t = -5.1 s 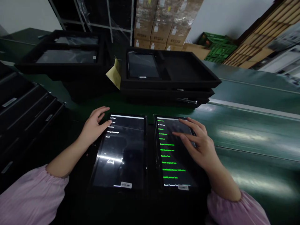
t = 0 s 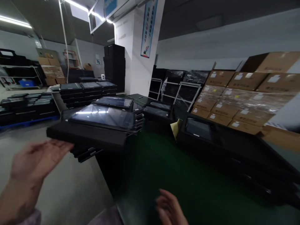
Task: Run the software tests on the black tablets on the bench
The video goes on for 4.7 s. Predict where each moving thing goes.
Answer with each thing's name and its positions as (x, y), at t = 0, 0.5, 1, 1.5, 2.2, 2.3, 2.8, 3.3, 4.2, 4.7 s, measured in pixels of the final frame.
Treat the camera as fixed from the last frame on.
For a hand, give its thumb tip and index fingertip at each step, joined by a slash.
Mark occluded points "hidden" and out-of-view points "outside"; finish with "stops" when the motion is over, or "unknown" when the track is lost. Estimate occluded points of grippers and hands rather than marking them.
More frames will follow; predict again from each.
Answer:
black foam tray with two tablets: (96, 125) (138, 160) (182, 196) (194, 182) stops

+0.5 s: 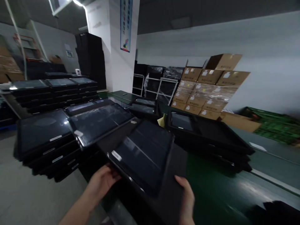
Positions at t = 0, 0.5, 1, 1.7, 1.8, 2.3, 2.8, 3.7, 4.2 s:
black foam tray with two tablets: (132, 169) (177, 193) (187, 177) stops

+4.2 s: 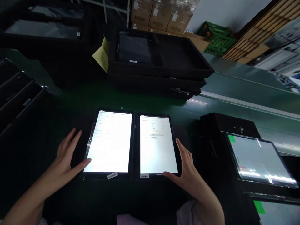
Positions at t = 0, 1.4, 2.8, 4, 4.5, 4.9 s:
left hand: (88, 153)/(80, 130) (88, 161)/(82, 135) (77, 133)/(79, 127) (78, 132)/(78, 129) stops
right hand: (163, 168)/(178, 140) (153, 172)/(145, 174) (172, 140)/(164, 138) (151, 152)/(144, 147) (174, 141)/(167, 137) (172, 140)/(166, 136)

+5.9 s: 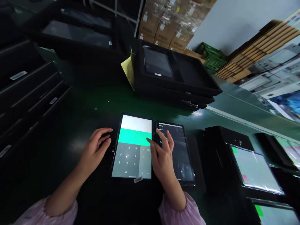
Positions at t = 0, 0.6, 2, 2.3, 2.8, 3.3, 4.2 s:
left hand: (111, 138)/(112, 131) (119, 142)/(117, 129) (119, 140)/(117, 129) (119, 131)/(118, 124) (121, 122)/(120, 117) (121, 122)/(120, 117) (126, 126)/(121, 115)
right hand: (152, 144)/(145, 140) (136, 154)/(128, 148) (170, 139)/(164, 134) (176, 141)/(169, 135) (185, 144)/(176, 137) (175, 148)/(166, 145) (186, 142)/(178, 138)

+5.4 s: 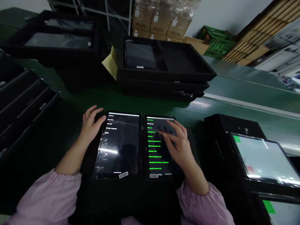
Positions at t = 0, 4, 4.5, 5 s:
black foam tray with two tablets: hidden hidden (141, 169) (145, 153)

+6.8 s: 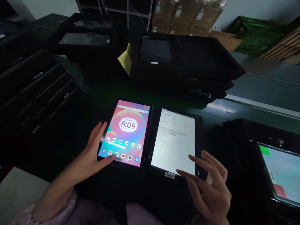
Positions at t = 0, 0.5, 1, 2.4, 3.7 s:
left hand: (115, 151)/(103, 123) (106, 145)/(99, 123) (104, 145)/(103, 128) (102, 129)/(100, 119) (96, 123)/(94, 119)
right hand: (190, 174)/(181, 173) (184, 166)/(176, 163) (179, 173)/(171, 175) (201, 141)/(192, 138) (170, 144)/(162, 138)

